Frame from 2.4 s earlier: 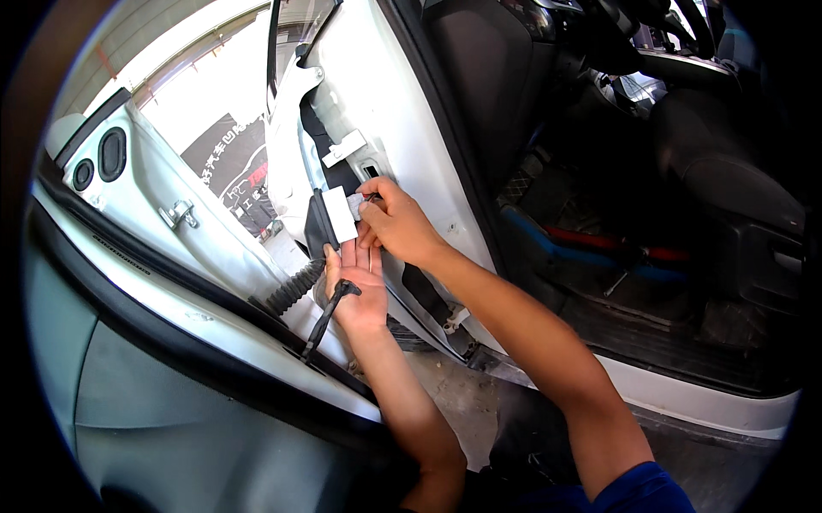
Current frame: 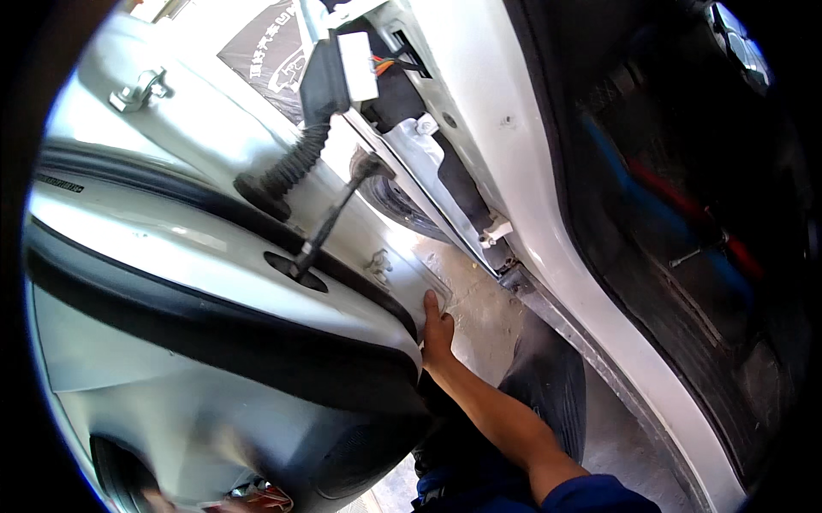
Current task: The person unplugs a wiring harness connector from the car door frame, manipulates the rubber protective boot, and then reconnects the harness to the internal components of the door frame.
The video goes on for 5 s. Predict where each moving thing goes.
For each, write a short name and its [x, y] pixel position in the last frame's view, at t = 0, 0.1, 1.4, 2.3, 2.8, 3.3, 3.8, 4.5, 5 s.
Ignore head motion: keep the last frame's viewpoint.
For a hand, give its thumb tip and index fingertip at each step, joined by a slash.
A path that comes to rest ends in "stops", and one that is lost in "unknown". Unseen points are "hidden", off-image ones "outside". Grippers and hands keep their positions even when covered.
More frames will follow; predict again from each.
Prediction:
white car door with gray inner panel: [193, 346] [181, 361] [183, 357] [169, 333] [169, 320] [162, 317] [159, 307] [163, 309] [182, 311]
left hand: [242, 507]/[199, 494] [129, 479]/[109, 490] unknown
right hand: [434, 294]/[428, 307] [424, 301]/[425, 315] [458, 306]/[447, 326] [463, 296]/[454, 314] [471, 293]/[459, 312] [473, 294]/[457, 315] [476, 295]/[459, 314] [478, 296]/[463, 315] [480, 299]/[467, 309]

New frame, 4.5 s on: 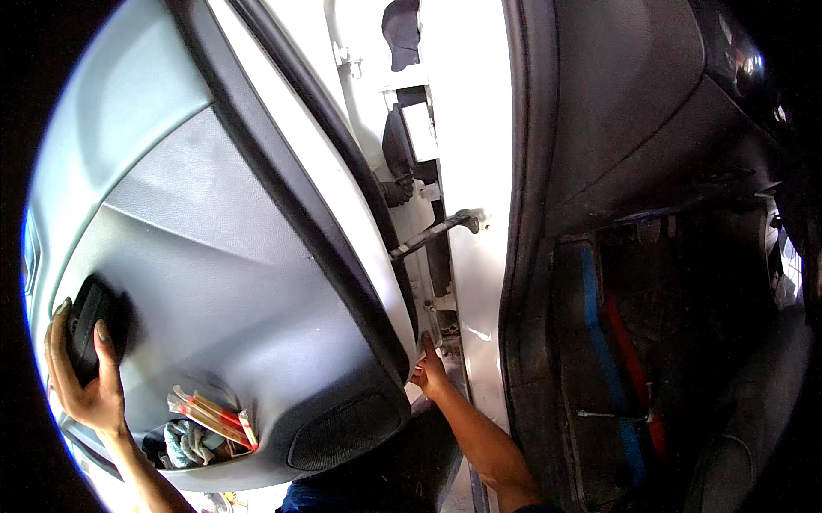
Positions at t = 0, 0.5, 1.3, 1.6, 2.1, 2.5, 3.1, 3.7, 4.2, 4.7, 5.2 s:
white car door with gray inner panel: [212, 231] [223, 238] [228, 267] [219, 241] [221, 216] [214, 214] [205, 215] [211, 210] [198, 213] [201, 206] [205, 214]
white harness connector with black rubber boot: [410, 136] [410, 136] [410, 136] [410, 136] [417, 130] [412, 126] [411, 126] [423, 126] [419, 130] [416, 130] [423, 128]
left hand: [87, 326]/[63, 305] [88, 339]/[64, 315] [70, 339]/[55, 310] [76, 333]/[56, 306] [428, 170]/[409, 143] [420, 148]/[401, 141] [430, 157]/[404, 133] [431, 142]/[424, 121] [426, 134]/[426, 125] [420, 112]/[418, 120] [424, 139]/[417, 138]

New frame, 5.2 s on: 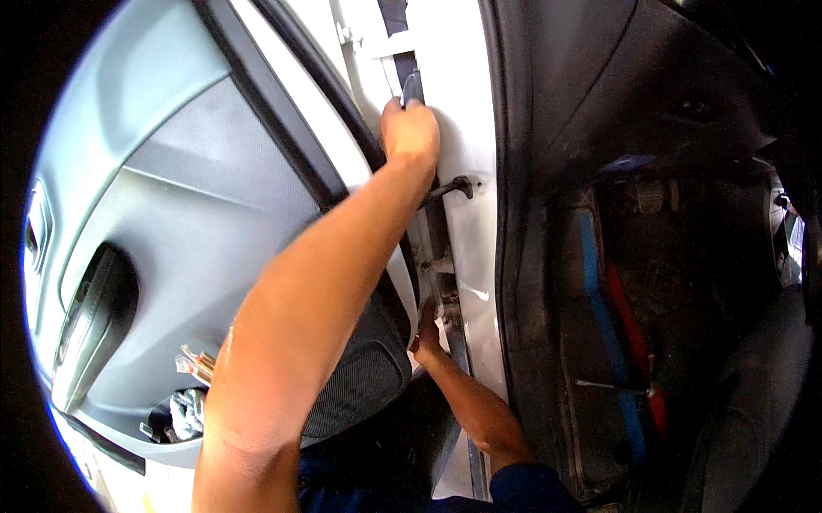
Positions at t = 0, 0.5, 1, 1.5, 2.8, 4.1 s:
white car door with gray inner panel: [212, 199] [212, 205] [218, 196] [217, 194] [215, 182] [212, 182]
left hand: [412, 107]/[407, 108] [427, 125]/[423, 114] [442, 143]/[429, 119] [179, 285]/[209, 209] unknown

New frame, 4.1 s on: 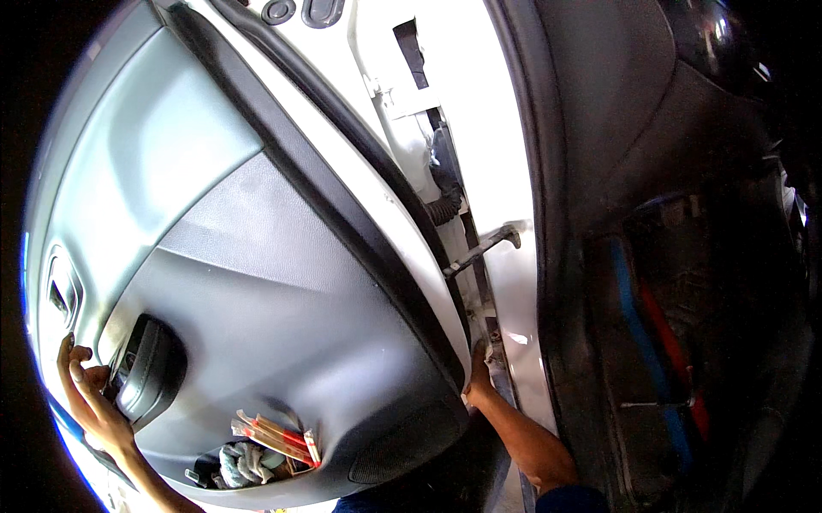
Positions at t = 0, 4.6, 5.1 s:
white car door with gray inner panel: [244, 250] [222, 307] [210, 269]
right hand: [477, 346]/[459, 356] [483, 362]/[474, 378] [407, 505]/[401, 506]

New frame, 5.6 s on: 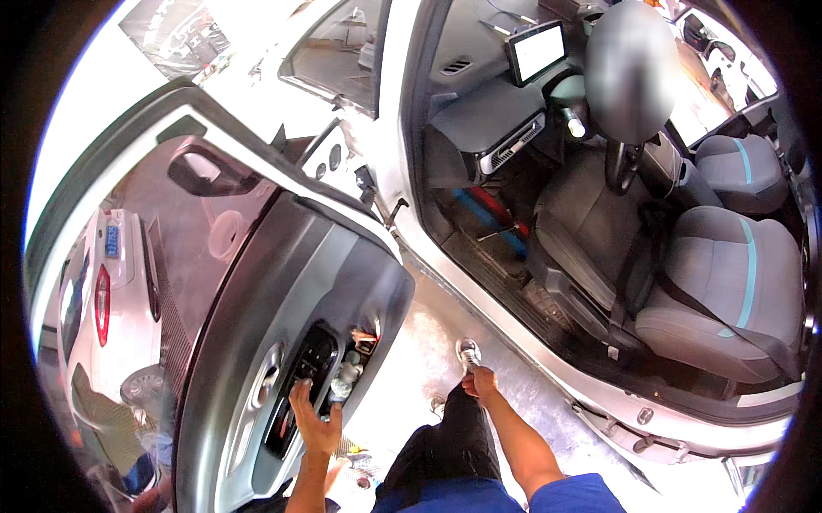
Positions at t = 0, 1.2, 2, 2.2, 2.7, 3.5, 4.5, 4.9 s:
white car door with gray inner panel: [257, 327] [263, 328] [256, 321] [253, 322] [257, 322] [253, 311] [238, 320] [240, 312]
black door check arm: [394, 213] [394, 213] [375, 208] [377, 208] [378, 208] [375, 208] stops
left hand: [335, 407]/[307, 385] [281, 453]/[262, 450] [299, 461]/[275, 464] [300, 461]/[276, 465] [303, 459]/[278, 465] [301, 456]/[282, 459] [297, 458]/[278, 459] [294, 454]/[276, 454]
right hand: [471, 365]/[467, 370] [416, 223]/[411, 227] [388, 194]/[372, 206] stops

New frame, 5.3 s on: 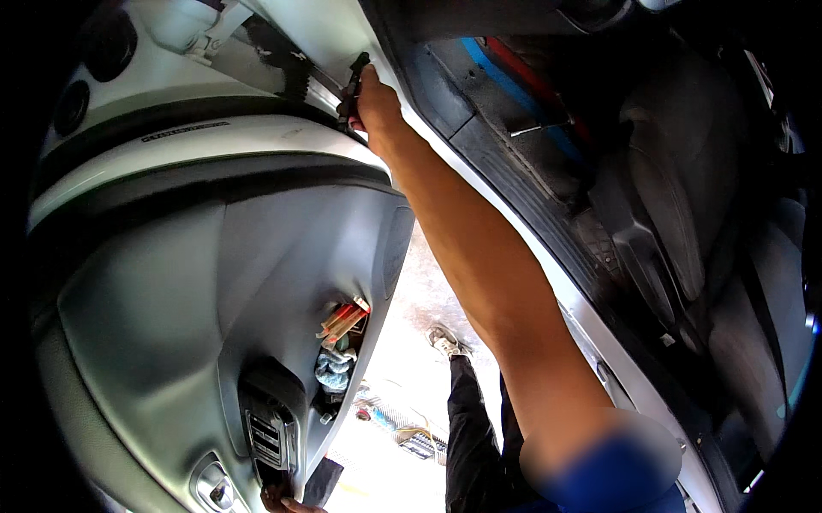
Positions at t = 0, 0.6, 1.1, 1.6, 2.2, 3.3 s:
white car door with gray inner panel: [167, 308] [198, 344] [198, 344] [198, 344] [198, 344] hidden
left hand: [282, 493]/[264, 482] outside/[314, 497] outside outside outside outside/[559, 510]
right hand: [371, 68]/[346, 93] [495, 299]/[491, 319] [540, 331]/[531, 342] [508, 374]/[508, 380] [411, 391]/[428, 391] outside/[417, 512]

